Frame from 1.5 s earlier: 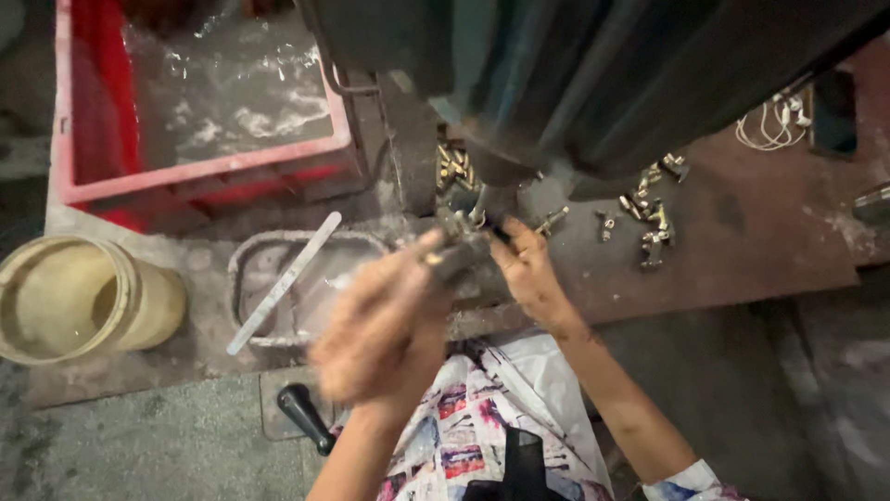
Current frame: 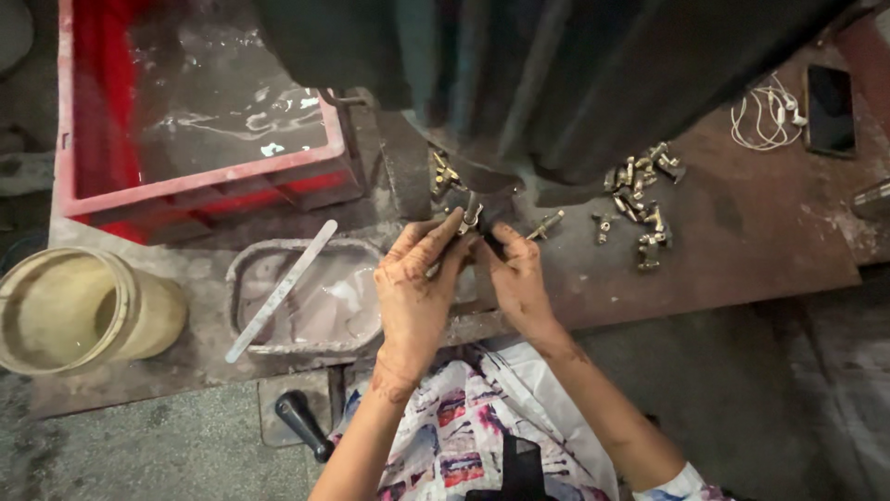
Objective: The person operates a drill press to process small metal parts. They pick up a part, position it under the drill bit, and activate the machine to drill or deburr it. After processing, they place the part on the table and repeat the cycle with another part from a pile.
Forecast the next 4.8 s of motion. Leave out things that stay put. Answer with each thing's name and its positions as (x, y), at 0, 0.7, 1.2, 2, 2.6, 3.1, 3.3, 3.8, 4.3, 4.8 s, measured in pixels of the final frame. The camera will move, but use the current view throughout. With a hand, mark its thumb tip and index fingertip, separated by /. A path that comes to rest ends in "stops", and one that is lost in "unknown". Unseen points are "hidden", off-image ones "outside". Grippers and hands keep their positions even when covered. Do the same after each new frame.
black rubber grip pad: (487, 237) (475, 215) (476, 200) (458, 207) (467, 198) (467, 212) (476, 211) (472, 212) (458, 213) (461, 214)
brass valve fitting: (469, 223) (457, 215) (461, 206) (447, 223) (458, 213) (463, 218) (472, 220) (471, 222) (462, 223) (462, 224)
brass valve fitting: (547, 224) (554, 272) (712, 62) hidden hidden hidden hidden hidden hidden hidden
brass valve fitting: hidden hidden (656, 211) (502, 299) (450, 247) (457, 344) (350, 307) (356, 319) (416, 291) (419, 269)
left hand: (466, 246)/(461, 210) (550, 277)/(557, 252) (632, 225)/(655, 207) (484, 325)/(498, 296) (449, 288)/(459, 259) (448, 351)/(459, 337) (359, 321)/(363, 304) (353, 323)/(358, 312) (424, 304)/(417, 291) (415, 299)/(412, 263)
right hand: (477, 245)/(471, 237) (463, 237)/(483, 212) (472, 226)/(472, 200) (469, 232)/(453, 219) (469, 227)/(451, 210) (464, 240)/(453, 231) (472, 236)/(461, 221) (470, 238)/(457, 223) stops

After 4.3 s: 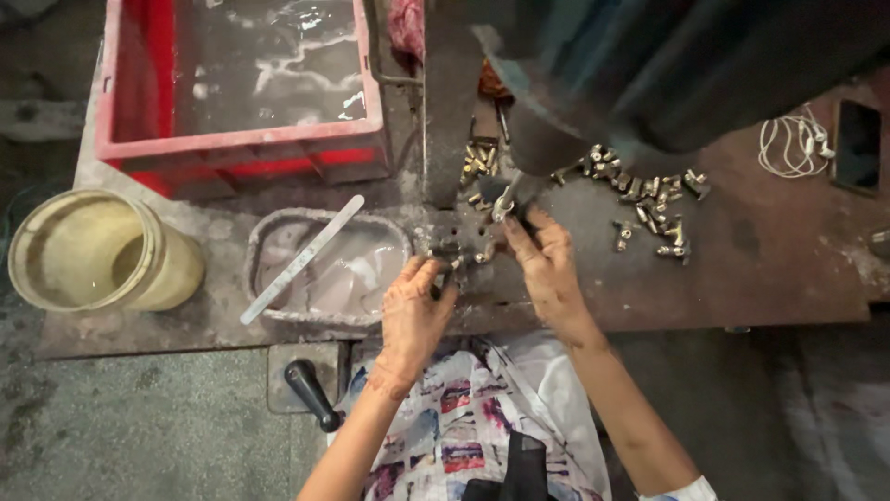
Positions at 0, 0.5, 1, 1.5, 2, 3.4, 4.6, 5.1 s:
black rubber grip pad: (501, 196) (503, 198) (508, 204) (522, 272) (528, 281) (514, 211) (510, 183) (508, 195)
brass valve fitting: (503, 207) (502, 208) (504, 216) (496, 265) hidden hidden hidden hidden
brass valve fitting: (445, 271) (451, 249) (451, 281) (463, 257) hidden (492, 208) (497, 200) (486, 192)
brass valve fitting: (622, 235) (622, 235) (622, 235) (622, 235) (622, 235) hidden (521, 279) hidden
left hand: (451, 285)/(446, 271) (444, 278)/(446, 242) (451, 287)/(439, 258) (458, 253)/(476, 219) (412, 275)/(418, 269) (614, 243)/(611, 235) (494, 274)/(498, 263) (498, 274)/(504, 245)
right hand: (504, 221)/(492, 207) (505, 220)/(491, 207) (504, 228)/(492, 215) (511, 258)/(512, 242) (523, 313)/(512, 294) (496, 228)/(488, 209) (512, 213)/(490, 196) (498, 209)/(492, 200)

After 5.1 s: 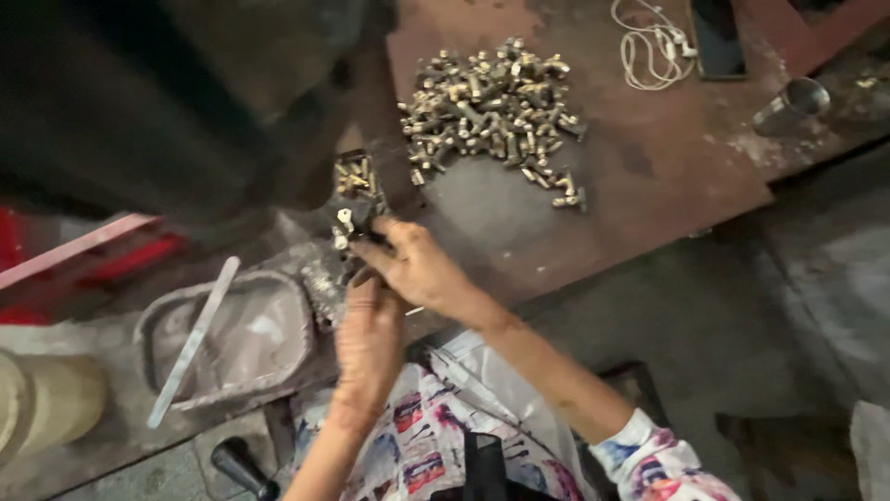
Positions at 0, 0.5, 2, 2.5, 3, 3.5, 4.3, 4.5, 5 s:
black rubber grip pad: (366, 224) (366, 224) (351, 231) (359, 232) (359, 243) (369, 245) (394, 244) (388, 235) (386, 232)
brass valve fitting: (342, 230) (342, 228) (353, 241) (358, 245) (356, 252) (357, 253) (378, 251) (373, 236) (369, 236)
brass valve fitting: hidden hidden (243, 386) (275, 382) (303, 359) (284, 337) (200, 361) (78, 416) (99, 361)
left hand: (400, 298)/(396, 267) (509, 208)/(519, 192) (288, 372)/(294, 358) (319, 368)/(317, 356) (349, 337)/(336, 328) (332, 334)/(319, 309) (298, 320)/(275, 283) (259, 340)/(201, 323) (252, 315)/(208, 285)
right hand: (356, 244)/(356, 233) (357, 244)/(360, 234) (358, 258)/(347, 254) (365, 258)/(359, 255) (363, 265)/(353, 259) (368, 269)/(360, 267) (392, 268)/(387, 264) (383, 258)/(375, 251) (383, 259)/(374, 249)

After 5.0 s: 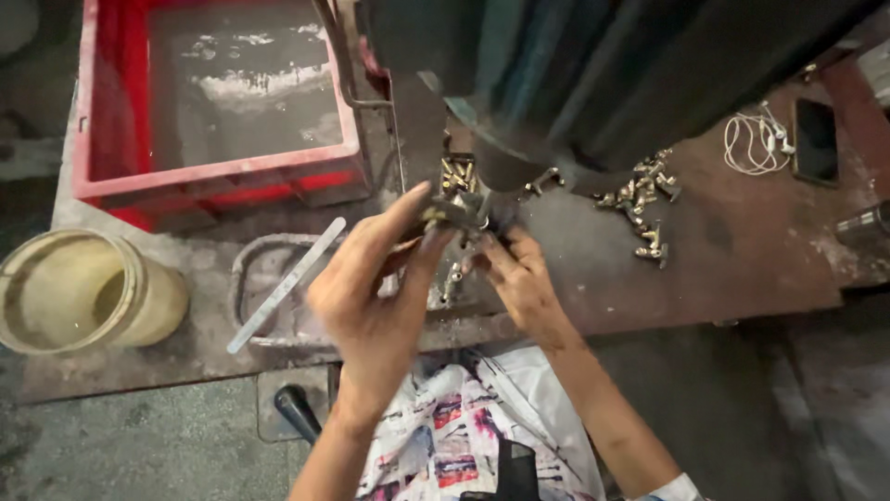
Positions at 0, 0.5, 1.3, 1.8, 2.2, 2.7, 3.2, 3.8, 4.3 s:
black rubber grip pad: (498, 223) (498, 277) (488, 252) (495, 242) (488, 222) (452, 226) (440, 236) (443, 236) (458, 212)
brass valve fitting: (481, 223) (476, 271) hidden hidden hidden hidden hidden hidden hidden
brass valve fitting: (448, 216) (446, 273) (470, 246) (471, 237) (469, 224) (462, 223) (467, 229) (469, 228) (481, 228)
brass valve fitting: hidden hidden hidden hidden hidden (531, 295) (503, 304) hidden hidden
left hand: (436, 245)/(427, 206) (456, 296)/(456, 275) (475, 275)/(466, 241) (530, 320)/(550, 292) (550, 184)/(551, 177) (529, 299)/(528, 288) (481, 331)/(492, 305) (490, 291)/(498, 271) (418, 357)/(433, 337)
right hand: (489, 246)/(481, 235) (492, 310)/(488, 302) (480, 273)/(474, 257) (482, 243)/(472, 235) (475, 241)/(470, 229) (439, 244)/(467, 236) (446, 261)/(458, 250) (440, 261)/(450, 237) (440, 222)/(445, 220)

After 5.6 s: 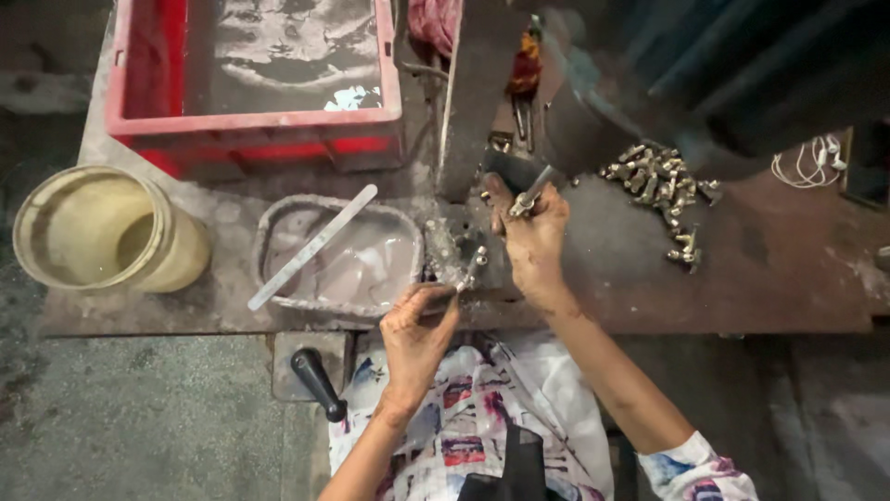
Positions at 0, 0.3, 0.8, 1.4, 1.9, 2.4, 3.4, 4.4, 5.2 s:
black rubber grip pad: (512, 173) (508, 177) (511, 180) (491, 186) (485, 259) (502, 242) (478, 189) (475, 208) (503, 188)
brass valve fitting: (445, 295) (460, 288) (485, 259) (533, 203) (500, 238) (480, 259) (502, 200) (508, 206) (526, 204)
brass valve fitting: hidden hidden hidden hidden hidden hidden hidden (491, 263) (502, 346)
left hand: (454, 303)/(451, 292) (471, 296)/(467, 281) (464, 258)/(475, 233) (497, 263)/(525, 235) (495, 313)/(492, 288) (485, 269)/(473, 237) (556, 193)/(577, 165) (484, 295)/(505, 268) (510, 350)/(512, 326)
right hand: (493, 182)/(497, 188) (488, 184)/(494, 189) (491, 186)/(495, 186) (493, 209)/(498, 218) (490, 306)/(501, 286) (503, 269)/(510, 240) (468, 199)/(482, 210) (481, 233)/(485, 208) (486, 192)/(483, 196)

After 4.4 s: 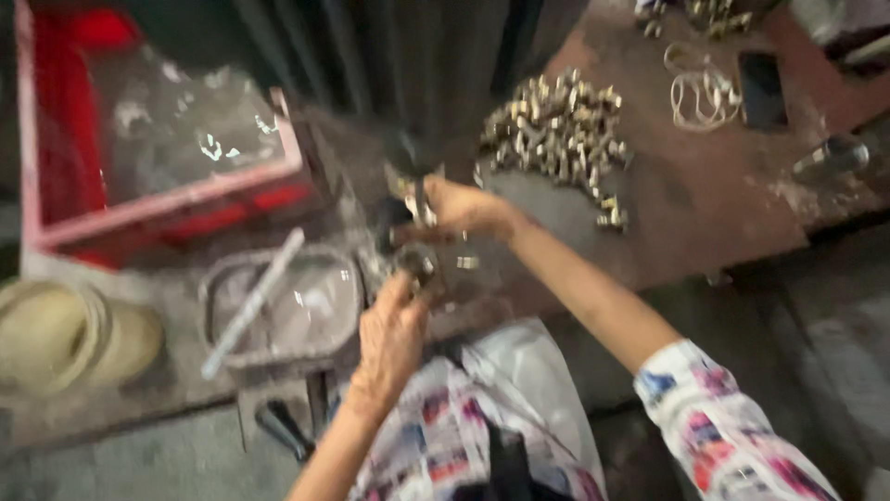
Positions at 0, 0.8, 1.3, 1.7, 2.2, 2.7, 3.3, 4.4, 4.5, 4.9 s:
black rubber grip pad: (389, 220) (406, 195) (402, 190) (406, 184) (407, 183) (402, 188) (408, 185) (406, 224) (430, 271) (440, 248)
brass valve fitting: (420, 210) (431, 205) (426, 213) (430, 206) (429, 207) (424, 209) (427, 206) (418, 245) (413, 314) hidden
brass valve fitting: (421, 267) (456, 342) (302, 328) (328, 320) (383, 308) (400, 289) hidden (390, 272) (394, 269) (408, 256)
left hand: (423, 299)/(436, 268) (464, 345)/(461, 321) (315, 334)/(319, 318) (332, 330)/(336, 320) (385, 319)/(380, 307) (406, 304)/(400, 292) (392, 277)/(386, 245) (408, 283)/(401, 262) (408, 321)/(409, 305) (382, 267)/(370, 243)
right hand: (397, 241)/(403, 217) (390, 203)/(392, 207) (386, 195)/(395, 198) (396, 191)/(404, 198) (388, 191)/(400, 202) (385, 194)/(396, 203) (393, 189)/(402, 200) (437, 277)/(427, 234) (456, 321)/(439, 271) (441, 267)/(446, 247)

